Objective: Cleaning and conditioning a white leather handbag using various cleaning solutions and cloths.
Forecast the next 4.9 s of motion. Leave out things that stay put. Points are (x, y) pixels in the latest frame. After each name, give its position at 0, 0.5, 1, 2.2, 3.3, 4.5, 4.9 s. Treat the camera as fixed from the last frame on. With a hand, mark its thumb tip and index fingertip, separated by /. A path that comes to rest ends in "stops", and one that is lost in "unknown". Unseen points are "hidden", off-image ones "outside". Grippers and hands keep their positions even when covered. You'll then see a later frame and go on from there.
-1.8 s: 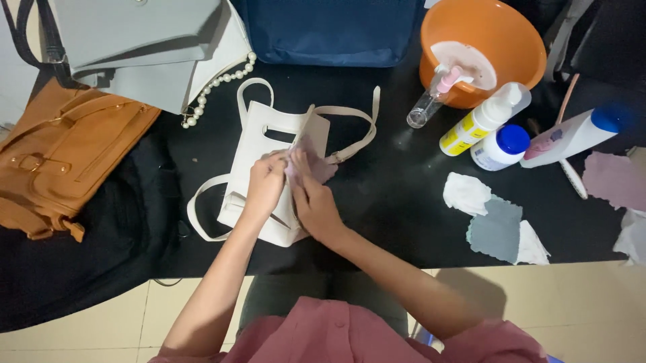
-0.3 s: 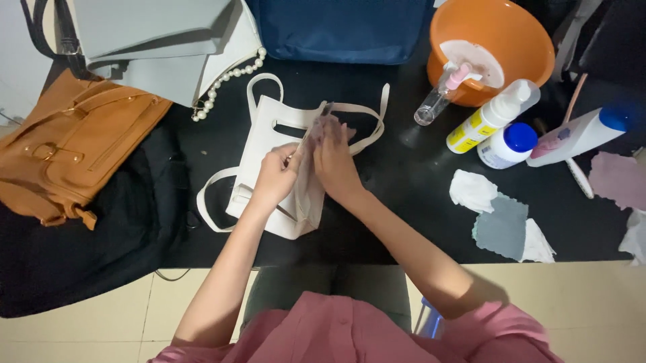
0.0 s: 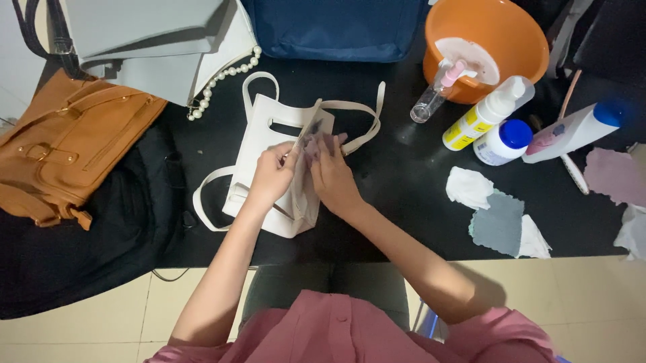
damp pink cloth: (321, 144) (320, 160) (319, 166) (316, 109) (320, 170) (308, 187) (318, 125)
right hand: (312, 159)/(317, 139) (312, 175)/(311, 154) (313, 184)/(310, 162) (299, 143)/(301, 109) (320, 189)/(310, 177) (303, 225)/(306, 184) (294, 152)/(314, 118)

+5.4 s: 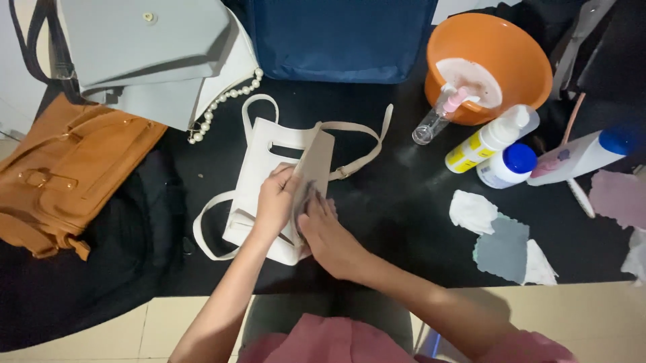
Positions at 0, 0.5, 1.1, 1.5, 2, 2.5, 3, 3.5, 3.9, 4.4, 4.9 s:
damp pink cloth: (313, 205) (325, 147) (320, 228) (322, 154) (332, 262) (432, 227) (424, 227) stops
white plastic jar: (502, 168) (502, 168) (502, 168) (502, 168) (502, 168) (502, 168) (502, 168) (501, 173) (519, 187) (422, 207) (364, 220)
blue jar lid: (520, 158) (520, 158) (520, 158) (520, 158) (520, 158) (520, 158) (520, 158) (520, 163) (549, 187) (445, 194) (382, 204)
left hand: (299, 172)/(308, 176) (300, 171)/(310, 178) (300, 170)/(308, 180) (298, 173)/(308, 174) (309, 170)/(312, 162) (336, 196)/(322, 162) (313, 188)/(304, 148) (342, 214)/(327, 174) (411, 233)/(423, 191) (436, 229)/(420, 180) (386, 262)/(366, 189)
right hand: (295, 221)/(303, 195) (298, 170)/(320, 138) (305, 240)/(309, 210) (290, 179)/(311, 154) (331, 256)/(324, 241) (449, 195)/(442, 218) (524, 160)/(555, 144) (501, 156)/(536, 157) (532, 177)/(561, 184) (436, 189)/(442, 186) (398, 215)/(406, 156)

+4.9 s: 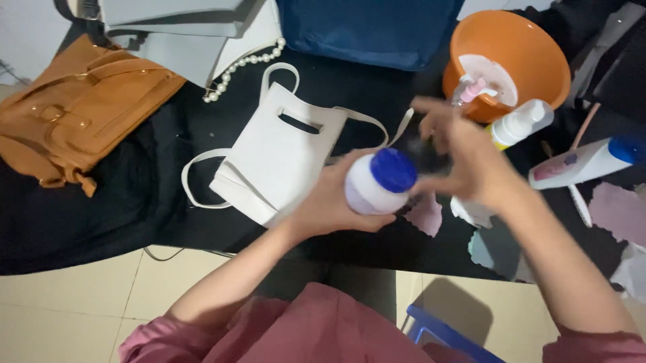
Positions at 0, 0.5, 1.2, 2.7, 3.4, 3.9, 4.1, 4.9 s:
white plastic jar: (373, 186) (354, 175) (351, 174) (405, 201) (399, 176) (422, 153) stops
blue jar lid: (394, 169) (406, 162) (443, 143) stops
left hand: (391, 226)/(380, 154) (373, 212)/(362, 142) (360, 196)/(358, 136) (411, 224)/(405, 164) (352, 164)/(347, 162) (307, 86)/(318, 97) (297, 96)/(304, 94) (306, 110)/(324, 110)
right hand: (407, 187)/(422, 129) (392, 190)/(388, 131) (426, 155)/(448, 120) (384, 222)/(417, 190) (392, 199)/(419, 159) (411, 154)/(416, 128) (383, 148)/(385, 120) (354, 171)/(348, 136)

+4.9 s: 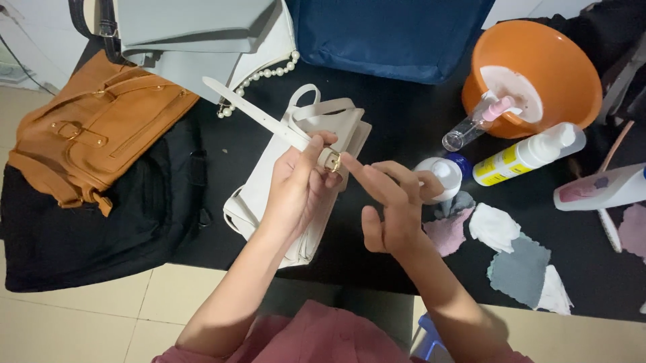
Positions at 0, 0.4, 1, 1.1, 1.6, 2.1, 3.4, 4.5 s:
left hand: (318, 140)/(336, 138) (318, 143)/(338, 140) (320, 143)/(342, 141) (317, 143)/(337, 140) (334, 150)/(351, 147) (340, 148)/(356, 148) (338, 158)/(364, 156) (344, 151)/(361, 148)
right hand: (367, 203)/(361, 167) (364, 223)/(352, 180) (361, 215)/(356, 165) (358, 225)/(352, 174) (369, 227)/(367, 175) (379, 219)/(375, 168) (419, 237)/(413, 175) (451, 200)/(443, 167)

